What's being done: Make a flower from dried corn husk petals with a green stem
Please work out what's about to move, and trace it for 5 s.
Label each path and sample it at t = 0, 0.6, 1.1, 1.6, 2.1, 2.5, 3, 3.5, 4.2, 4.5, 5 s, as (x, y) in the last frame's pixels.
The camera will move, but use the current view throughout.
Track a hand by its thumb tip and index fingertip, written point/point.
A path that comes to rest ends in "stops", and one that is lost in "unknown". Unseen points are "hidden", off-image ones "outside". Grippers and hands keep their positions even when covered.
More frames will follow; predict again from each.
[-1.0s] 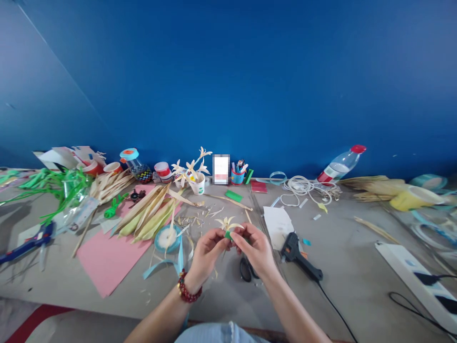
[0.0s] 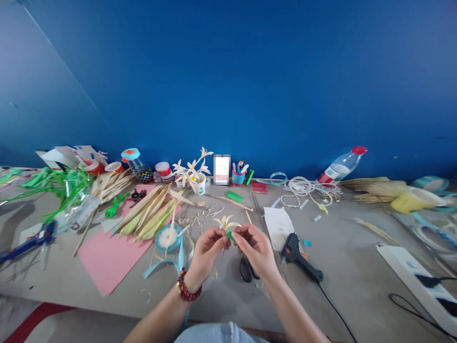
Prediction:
green paper strip: (230, 235) (231, 238) (230, 235) (233, 237) (242, 257) stops
black hot glue gun: (297, 254) (297, 254) (297, 254) (297, 254) (297, 254) (296, 253) (298, 253) (308, 245) (260, 260) stops
right hand: (234, 233)/(234, 237) (235, 235)/(235, 238) (234, 235)/(233, 238) (234, 234)/(233, 237) (242, 253)/(239, 254) (303, 263)/(302, 251) (303, 263)/(303, 256) (313, 259)/(313, 247) (254, 266)/(251, 264) (251, 263)/(249, 266) (250, 261)/(249, 267)

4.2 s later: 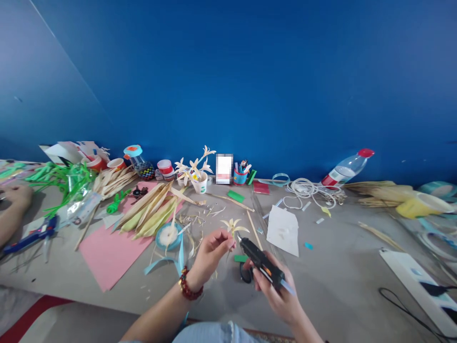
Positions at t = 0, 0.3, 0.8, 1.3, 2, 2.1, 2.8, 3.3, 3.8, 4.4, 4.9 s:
corn husk flower: (233, 228) (234, 228) (234, 228) (234, 228) (233, 228) (233, 228) (226, 222) (223, 220) (225, 222) (232, 229) (233, 229)
black hot glue gun: (261, 262) (260, 261) (259, 260) (257, 261) (251, 264) (251, 264) (288, 249) (287, 249) (295, 253) stops
left hand: (233, 239)/(232, 246) (234, 240)/(233, 246) (234, 241)/(233, 246) (236, 241)/(234, 246) (236, 241)/(233, 246) (235, 241)/(233, 246) (227, 235)/(226, 240) (224, 232)/(224, 238) (227, 234)/(225, 240) (235, 242)/(231, 246) (235, 243)/(232, 246)
right hand: (254, 267)/(251, 265) (252, 264)/(249, 267) (251, 262)/(250, 267) (249, 264)/(251, 269) (248, 270)/(249, 268) (249, 270)/(249, 267) (288, 257)/(287, 249) (283, 257)/(276, 249) (244, 255)/(243, 256) (238, 240)/(242, 244) (238, 240)/(242, 244)

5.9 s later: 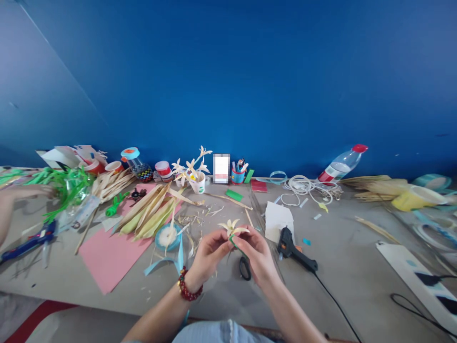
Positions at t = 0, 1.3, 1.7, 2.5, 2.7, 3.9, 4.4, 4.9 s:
green paper strip: (234, 241) (237, 245) (240, 248) (238, 251) (237, 251) (240, 250) hidden hidden
left hand: (233, 243)/(232, 245) (226, 238)/(224, 238) (228, 240)/(225, 243) (227, 239)/(226, 240) (228, 240)/(226, 244) (229, 241)/(232, 246) (229, 241)/(234, 247) (229, 239)/(228, 242)
right hand: (234, 236)/(236, 238) (237, 252)/(236, 241) (231, 250)/(231, 249) (237, 259)/(235, 249) (246, 249)/(244, 242) (237, 244)/(238, 239) (235, 244)/(238, 243) (236, 244)/(237, 243)

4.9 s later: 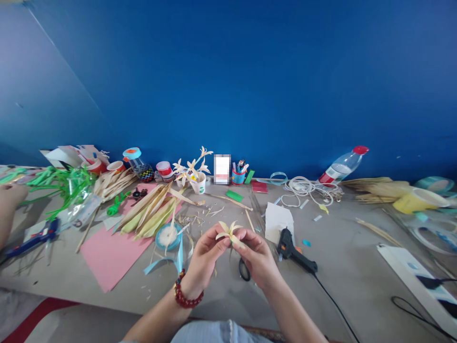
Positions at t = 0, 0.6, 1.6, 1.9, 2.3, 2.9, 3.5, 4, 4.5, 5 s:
green paper strip: hidden (241, 244) (243, 262) (242, 266) (243, 268) (238, 266) (239, 266) (238, 269) (238, 271) (228, 268)
right hand: (235, 244)/(237, 242) (233, 241)/(235, 245) (238, 240)/(239, 241) (235, 245)/(237, 245) (237, 245)/(238, 245) (238, 246)/(238, 251) (239, 249)/(234, 250) (242, 253)/(234, 252) (236, 248)/(236, 250) (235, 245)/(234, 248)

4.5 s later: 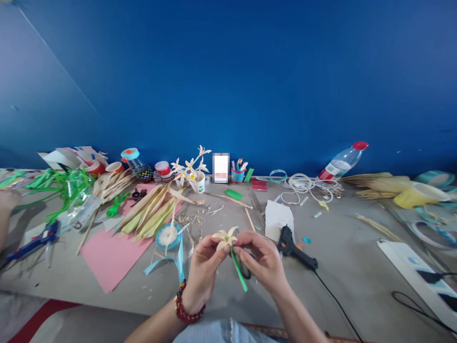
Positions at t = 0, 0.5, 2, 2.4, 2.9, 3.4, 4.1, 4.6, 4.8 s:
green paper strip: (239, 270) (228, 267) (228, 261) (226, 258) (228, 263) (226, 258) stops

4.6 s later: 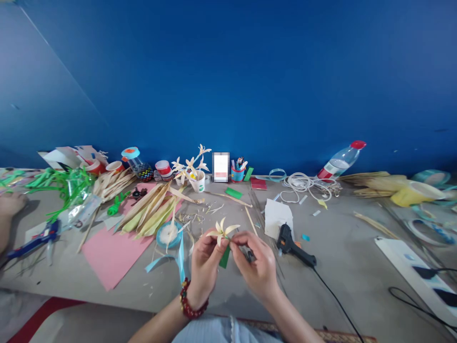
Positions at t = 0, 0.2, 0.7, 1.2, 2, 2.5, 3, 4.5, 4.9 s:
green paper strip: (225, 256) (225, 253) (229, 249) (226, 251) (227, 250) (230, 251) (229, 250) (228, 246) (227, 245)

